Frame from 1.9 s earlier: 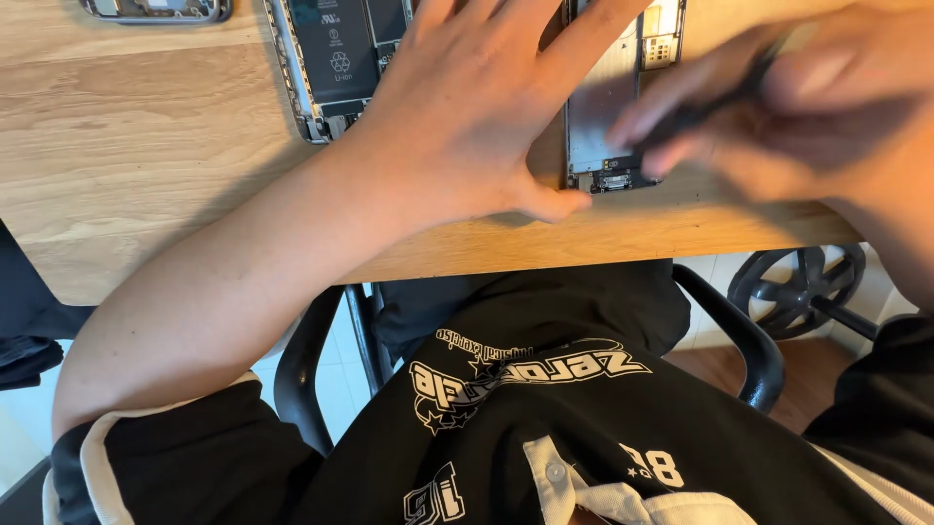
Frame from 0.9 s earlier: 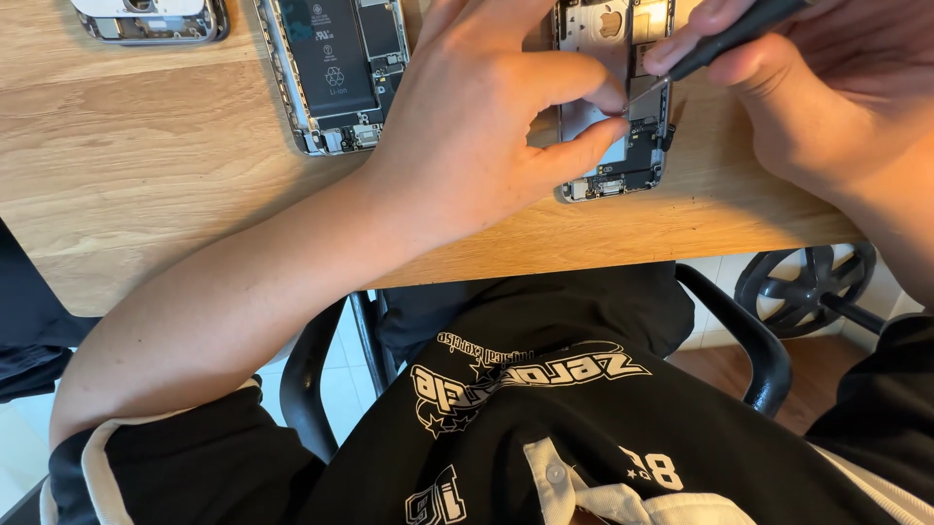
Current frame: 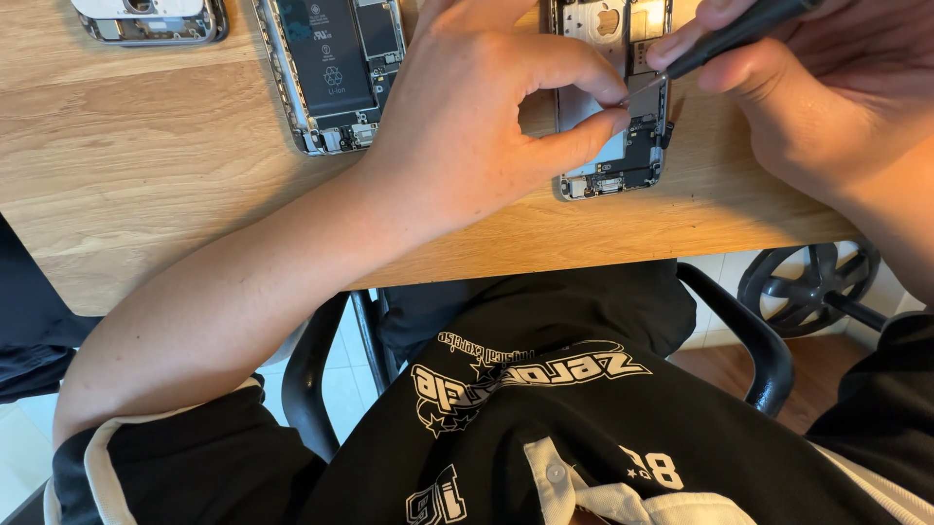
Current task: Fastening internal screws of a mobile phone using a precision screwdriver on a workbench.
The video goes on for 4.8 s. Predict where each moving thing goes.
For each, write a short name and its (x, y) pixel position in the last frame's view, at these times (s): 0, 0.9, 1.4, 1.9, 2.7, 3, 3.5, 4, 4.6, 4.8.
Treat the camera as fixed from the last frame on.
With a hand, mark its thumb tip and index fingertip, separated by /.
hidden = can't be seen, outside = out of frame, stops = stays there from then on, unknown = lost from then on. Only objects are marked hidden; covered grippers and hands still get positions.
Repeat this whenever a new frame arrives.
black precision screwdriver: (737, 32) (754, 49) outside outside outside outside outside outside (745, 22) (738, 52)
open silver phone housing without battery: (613, 88) (613, 88) (615, 85) (617, 72) (635, 123) stops
left hand: (618, 111)/(609, 110) (623, 145)/(626, 90) (592, 130)/outside (597, 159)/outside (609, 200)/(578, 3) (609, 200)/outside (609, 200)/(568, 15) (607, 200)/(566, 22) (609, 203)/outside (606, 210)/outside
right hand: (695, 33)/(704, 35) (701, 88)/(705, 57) (840, 9)/outside outside (662, 3)/outside (658, 4)/outside (653, 22)/outside (659, 7)/outside (704, 92)/(840, 12) (682, 123)/(811, 31)

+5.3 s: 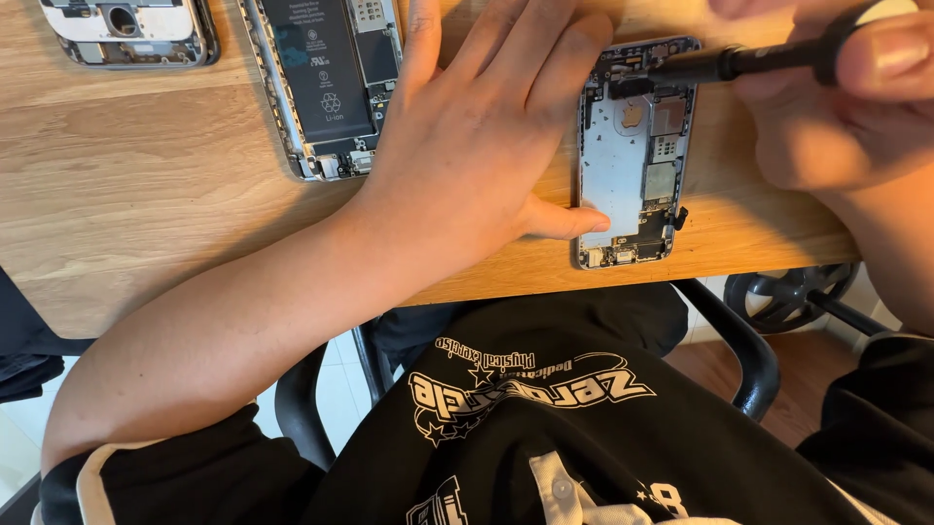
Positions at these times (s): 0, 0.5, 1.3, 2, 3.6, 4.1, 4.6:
black precision screwdriver: (754, 60) (753, 82) (722, 95) (767, 51) hidden hidden (803, 37)
open silver phone housing without battery: (633, 155) (632, 155) (632, 154) (634, 157) (614, 145) stops
left hand: (602, 231)/(583, 24) (602, 232)/(584, 36) (598, 225)/(598, 44) (625, 149)/(619, 127) (579, 208)/(602, 45) (578, 212)/(603, 38) (585, 210)/(602, 43)
right hand: (780, 114)/(842, 67) (823, 88)/(739, 87) (687, 152)/(636, 121) (707, 89)/(697, 77) unknown

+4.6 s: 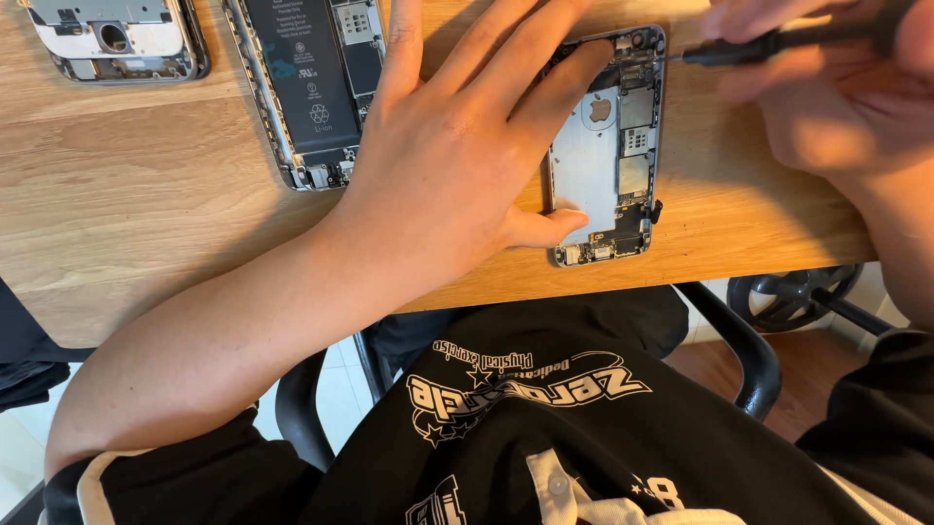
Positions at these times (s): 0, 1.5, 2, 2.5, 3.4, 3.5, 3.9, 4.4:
black precision screwdriver: (795, 38) (802, 66) (756, 62) (696, 56) (742, 72) stops
right hand: (756, 35)/(736, 101) (865, 88)/(766, 115) unknown

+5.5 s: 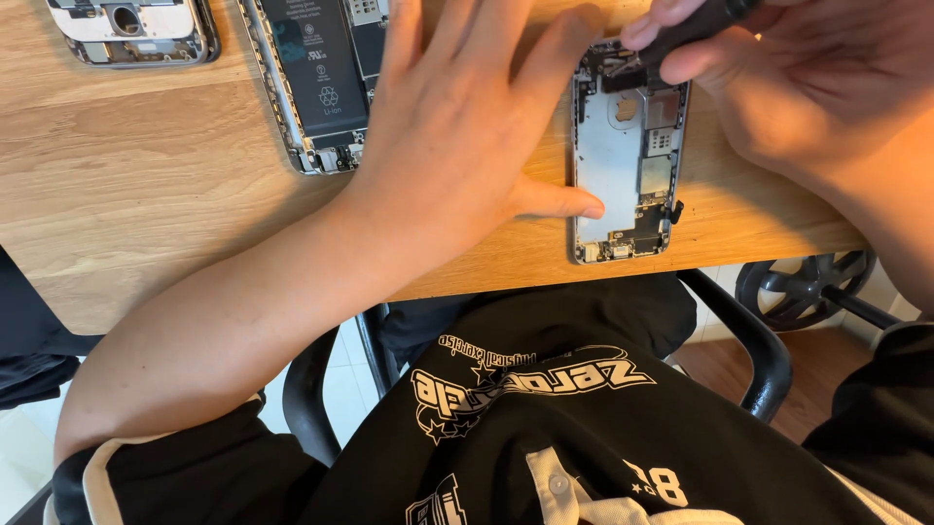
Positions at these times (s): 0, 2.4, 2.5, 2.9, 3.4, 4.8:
black precision screwdriver: (715, 16) (720, 36) (719, 53) (710, 68) (750, 44) hidden
left hand: (602, 216)/(568, 28) (599, 213)/(562, 30) (598, 214)/(570, 27) (597, 213)/(574, 28) (604, 127)/(591, 109) (595, 186)/(559, 33)
right hand: (665, 21)/(670, 47) (735, 49)/(665, 56) (747, 96)/(654, 90) (667, 105)/(635, 112) (680, 68)/(668, 76) unknown

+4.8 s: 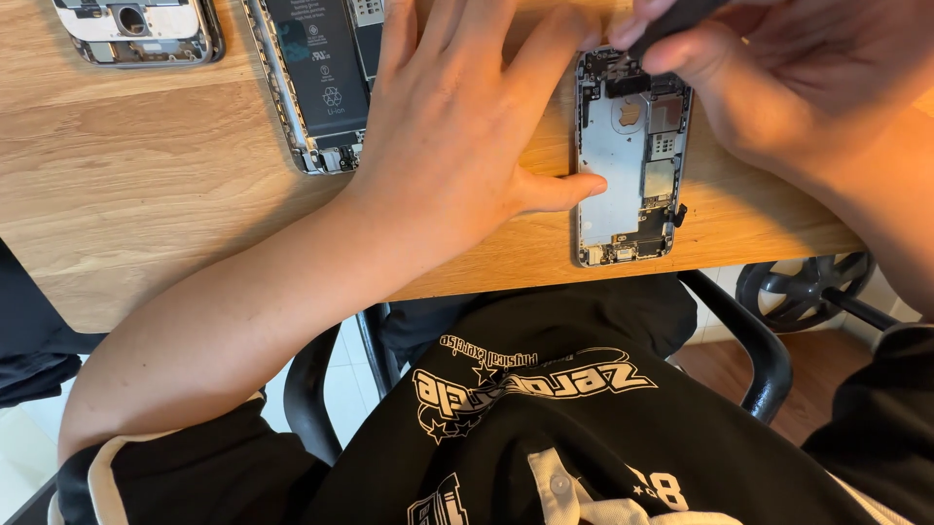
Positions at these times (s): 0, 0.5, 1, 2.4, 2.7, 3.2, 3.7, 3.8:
black precision screwdriver: hidden hidden (700, 40) (732, 91) (708, 111) (697, 108) (725, 67) (737, 54)
left hand: (600, 185)/(567, 31) (597, 182)/(571, 26) (598, 189)/(567, 25) (612, 221)/(597, 39) (604, 222)/(593, 57) (597, 218)/(589, 57) (606, 173)/(599, 106) (611, 156)/(602, 122)

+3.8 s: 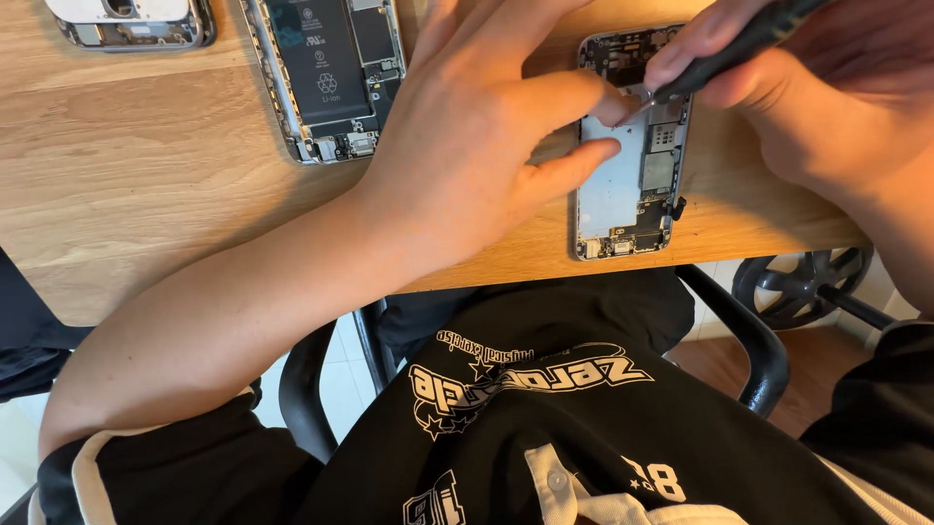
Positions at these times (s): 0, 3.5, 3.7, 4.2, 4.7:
black precision screwdriver: (744, 45) hidden (739, 0) (711, 6) (773, 48)
left hand: (615, 149)/(608, 114) (599, 186)/(574, 25) (601, 176)/(572, 27) (600, 183)/(576, 14) (600, 183)/(571, 21)

